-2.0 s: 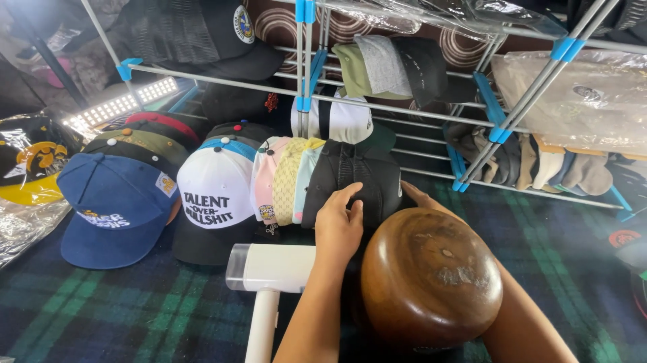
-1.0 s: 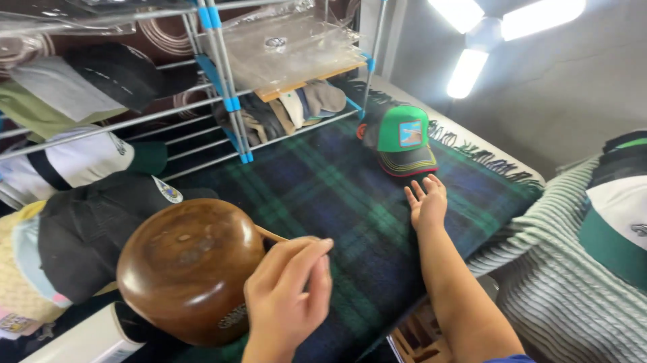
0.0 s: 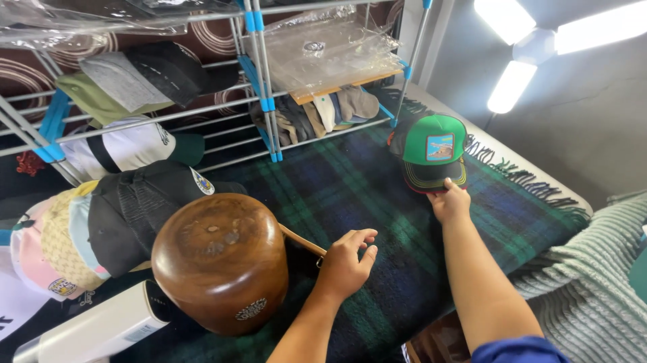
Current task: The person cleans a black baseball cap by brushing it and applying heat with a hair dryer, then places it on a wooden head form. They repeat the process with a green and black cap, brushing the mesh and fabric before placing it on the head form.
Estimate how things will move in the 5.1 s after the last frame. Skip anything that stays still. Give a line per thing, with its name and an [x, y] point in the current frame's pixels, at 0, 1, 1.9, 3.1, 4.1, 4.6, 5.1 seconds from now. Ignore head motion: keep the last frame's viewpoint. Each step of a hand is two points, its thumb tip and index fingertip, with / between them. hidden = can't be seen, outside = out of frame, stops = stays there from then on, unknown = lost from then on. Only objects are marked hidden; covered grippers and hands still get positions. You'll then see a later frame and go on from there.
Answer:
green and black trucker cap: [435, 149] [403, 290] [329, 220] [259, 253] [303, 237] [292, 241] [309, 227]
black cap with red lettering: [398, 139] [310, 185] stops
left hand: [373, 245]/[375, 233] [373, 284]/[380, 266] [210, 287]/[211, 263] [182, 193]/[191, 197] [124, 245]/[143, 214] [141, 242]/[167, 215] [77, 263]/[111, 221]
right hand: [447, 175]/[447, 177] [429, 252]/[418, 236] [375, 238]/[358, 222] unknown

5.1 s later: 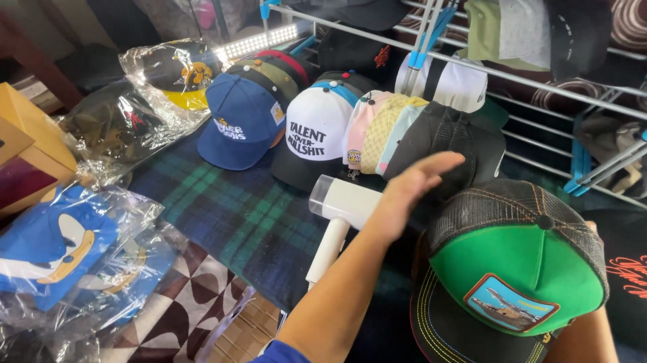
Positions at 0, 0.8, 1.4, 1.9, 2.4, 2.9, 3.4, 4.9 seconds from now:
green and black trucker cap: [511, 272] [525, 266] [516, 279] [500, 275] [534, 299] [515, 278] [497, 274] [491, 266]
wooden cleaning brush: [590, 345] [590, 345] [590, 345] [590, 345] [572, 324] [605, 312] outside [581, 278]
left hand: [418, 170]/[452, 156] [482, 220]/[502, 188] [465, 216]/[496, 188] [469, 336]/[423, 258] [499, 290]/[491, 231] [538, 213]/[546, 217] [467, 183]/[492, 176] [461, 182]/[485, 178]
right hand: outside/[614, 192] [612, 253]/[579, 214] [618, 261]/[584, 215] [535, 331]/[599, 304] [565, 306]/[570, 278] [551, 311]/[551, 286] [643, 298]/outside [609, 340]/[619, 307]

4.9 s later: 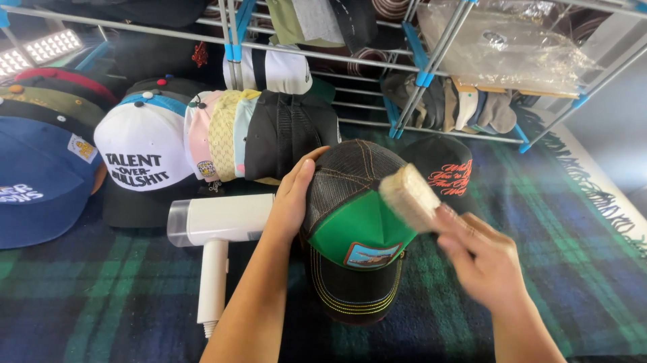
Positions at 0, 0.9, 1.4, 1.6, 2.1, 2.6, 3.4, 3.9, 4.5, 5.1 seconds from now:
wooden cleaning brush: [417, 202] [403, 149] [405, 296] [413, 209] [397, 178] [379, 146] [454, 191] [394, 274] [390, 273] [397, 155]
right hand: [444, 237]/[441, 212] [407, 174]/[406, 151] [399, 350]/[420, 313] [427, 260]/[433, 228] [420, 193]/[410, 179] [418, 154]/[390, 144] [482, 227]/[475, 204] [431, 280]/[407, 282] [424, 289]/[412, 278] [438, 193]/[420, 164]

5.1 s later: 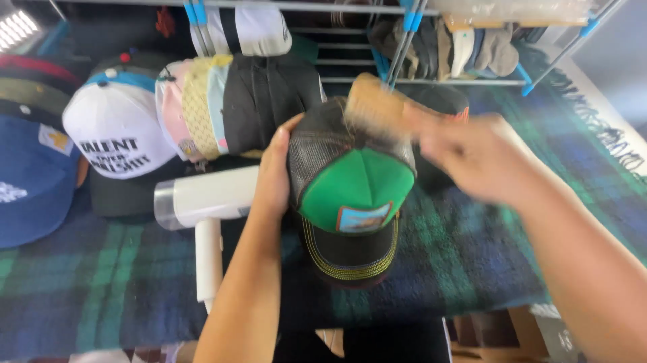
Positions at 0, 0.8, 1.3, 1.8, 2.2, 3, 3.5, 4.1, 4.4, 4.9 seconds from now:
green and black trucker cap: [352, 187] [355, 184] [355, 181] [354, 180] [354, 183] [335, 194] [347, 192] [355, 197] [356, 193] [358, 188]
wooden cleaning brush: [382, 111] [436, 134] [363, 345] [408, 246] [441, 211] [346, 91] [257, 95] [331, 114] [352, 118] [293, 94]
left hand: [281, 129]/[305, 116] [287, 130]/[307, 119] [284, 129]/[308, 117] [285, 129]/[308, 118] [285, 129]/[307, 117] [307, 160]/[310, 120] [255, 129]/[252, 96] [295, 145]/[295, 105] [312, 127]/[322, 112] [269, 113]/[275, 92]
right hand: [429, 147]/[408, 119] [462, 163]/[452, 132] [402, 345]/[379, 338] [412, 301]/[414, 267] [449, 246]/[456, 219] [382, 158]/[377, 95] [379, 129]/[362, 103] [415, 125]/[377, 102] stops

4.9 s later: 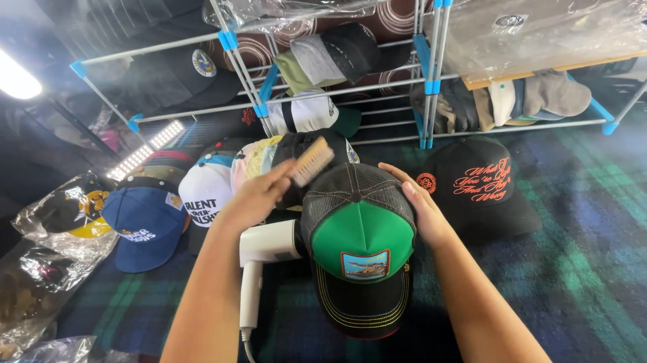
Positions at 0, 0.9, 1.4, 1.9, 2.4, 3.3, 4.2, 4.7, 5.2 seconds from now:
wooden cleaning brush: [309, 164] [303, 188] [293, 222] [287, 210] [341, 167] [285, 185] [337, 208] [327, 161] [364, 264]
left hand: [288, 181]/[297, 164] [284, 216]/[288, 194] [293, 260]/[284, 234] [277, 237]/[282, 214] [315, 183]/[325, 175] [259, 229]/[271, 208] [297, 247]/[307, 226] [295, 168]/[299, 164] [332, 299]/[335, 281]
right hand: [405, 184]/[379, 164] [408, 184]/[380, 166] [410, 185]/[384, 177] [403, 188]/[381, 170] [405, 180]/[386, 190] [407, 183]/[393, 194] [410, 185]/[385, 170] [410, 181]/[383, 165] [412, 182]/[384, 174]

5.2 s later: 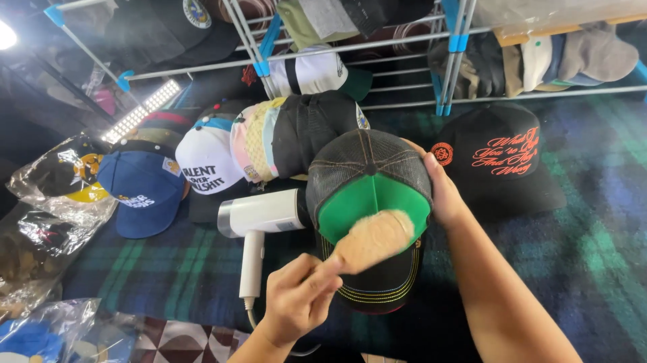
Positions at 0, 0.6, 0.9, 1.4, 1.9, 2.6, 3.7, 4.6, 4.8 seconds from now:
wooden cleaning brush: [371, 242] [433, 269] [250, 241] [329, 271] [371, 321] [430, 246] [383, 191] [294, 202] [285, 209]
left hand: [336, 278]/[340, 259] [378, 285]/[404, 277] [235, 275]/[249, 268] [321, 327]/[315, 302] [334, 348]/[337, 330] [403, 287]/[419, 258] [339, 226]/[340, 192] [289, 231]/[289, 219] [275, 248]/[272, 227]
right hand: [428, 153]/[395, 143] [428, 154]/[404, 158] [430, 154]/[400, 150] [436, 154]/[406, 153] [425, 153]/[397, 147] [427, 154]/[398, 151] [428, 163]/[412, 165] stops

